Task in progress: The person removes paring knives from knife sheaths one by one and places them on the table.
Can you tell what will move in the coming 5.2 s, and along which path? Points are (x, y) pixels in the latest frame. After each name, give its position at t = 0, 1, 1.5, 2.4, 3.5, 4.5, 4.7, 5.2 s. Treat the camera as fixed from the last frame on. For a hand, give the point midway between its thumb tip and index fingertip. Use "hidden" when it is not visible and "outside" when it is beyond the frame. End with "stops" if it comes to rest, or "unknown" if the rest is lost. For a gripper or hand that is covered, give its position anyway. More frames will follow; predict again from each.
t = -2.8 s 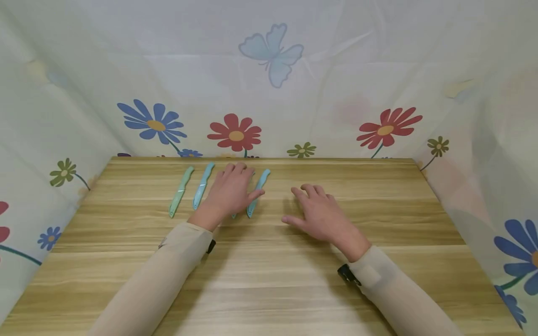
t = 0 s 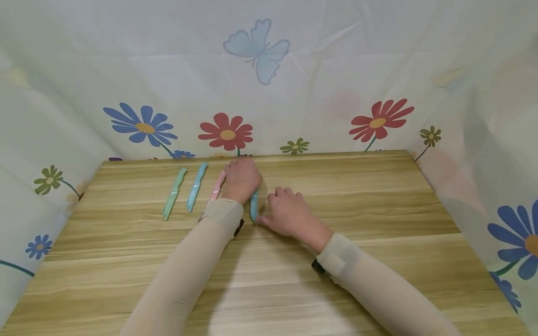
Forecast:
blue-handled paring knife: (255, 193) (262, 195) (264, 193) (267, 184) (267, 186) (268, 193) (268, 194) (270, 197)
blue knife sheath: (254, 209) (265, 208) (267, 205) (275, 200) (284, 195) (288, 194) stops
left hand: (247, 173) (252, 182) (255, 180) (253, 172) (248, 175) (237, 177) stops
right hand: (260, 212) (261, 214) (267, 215) (275, 208) (284, 200) (288, 195) stops

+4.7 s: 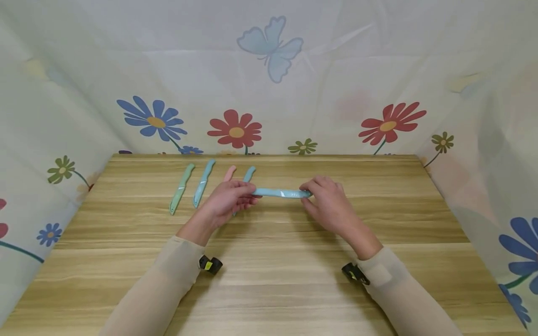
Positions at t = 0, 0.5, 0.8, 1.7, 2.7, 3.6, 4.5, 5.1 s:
blue-handled paring knife: (275, 192) (277, 196) (277, 196) (277, 198) (276, 199) (276, 200) (279, 206) (281, 208)
blue knife sheath: (295, 194) (297, 195) (298, 197) (297, 198) (294, 199) (294, 199) (292, 206) (291, 208)
left hand: (245, 177) (244, 178) (252, 191) (263, 190) (268, 199) (267, 201) (269, 205) (271, 208)
right hand: (295, 195) (297, 196) (297, 198) (296, 199) (294, 201) (293, 202) (283, 204) (284, 208)

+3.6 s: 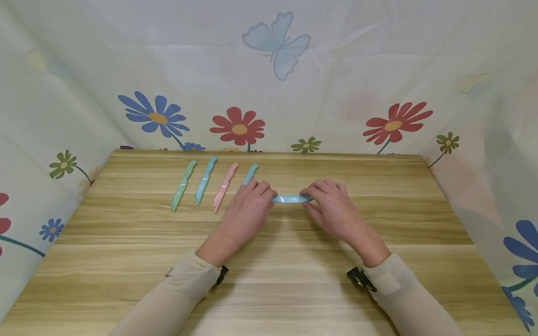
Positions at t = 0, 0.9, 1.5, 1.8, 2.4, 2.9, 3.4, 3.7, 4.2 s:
right hand: (296, 201) (286, 203) (287, 208) stops

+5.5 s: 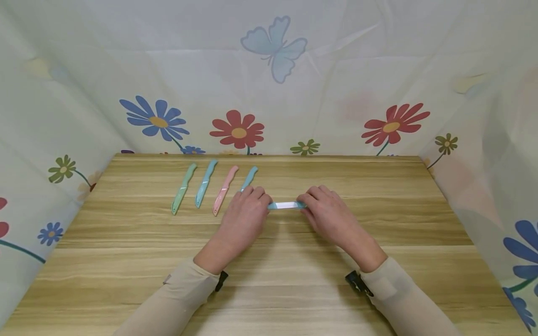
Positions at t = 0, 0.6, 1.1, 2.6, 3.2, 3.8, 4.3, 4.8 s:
blue-handled paring knife: (277, 205) (273, 205) (270, 204) (295, 200) (315, 205) (328, 212) (335, 204) (334, 200)
blue knife sheath: (301, 204) (302, 204) (304, 202) (334, 196) (345, 200) (350, 208) (350, 222) (349, 224)
left hand: (264, 207) (261, 205) (258, 203) (281, 204) (303, 206) (314, 212) (322, 213) (326, 213)
right hand: (294, 206) (295, 204) (298, 202) (323, 195) (335, 198) (339, 203) (339, 210) (337, 211)

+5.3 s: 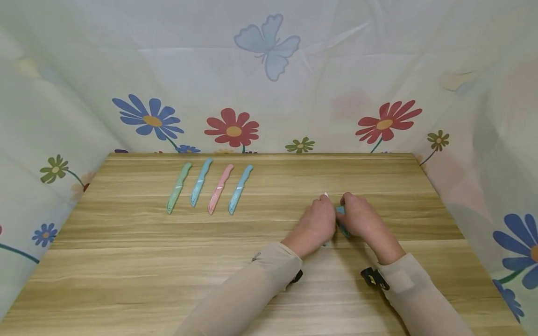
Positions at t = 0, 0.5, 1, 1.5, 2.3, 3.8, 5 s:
blue-handled paring knife: (327, 197) (326, 199) (327, 222) stops
left hand: (321, 210) (321, 212) (315, 208) (301, 202) (273, 192) (244, 170) (243, 170)
right hand: (331, 208) (331, 203) (328, 196) (319, 194) (300, 194) (275, 200) (266, 202)

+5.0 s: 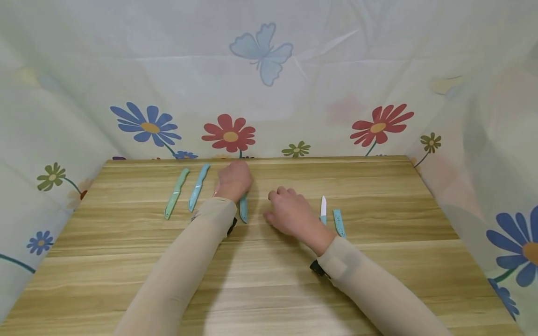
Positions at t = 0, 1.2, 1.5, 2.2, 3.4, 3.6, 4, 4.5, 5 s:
blue paring knife with sheath: (243, 200) (250, 196) (250, 195) (259, 188) (267, 186) (269, 187) (270, 189) (273, 192) (274, 197)
right hand: (264, 205) (256, 214) (258, 213) (267, 206) (280, 199) (281, 198) (285, 197) (288, 195) (289, 196)

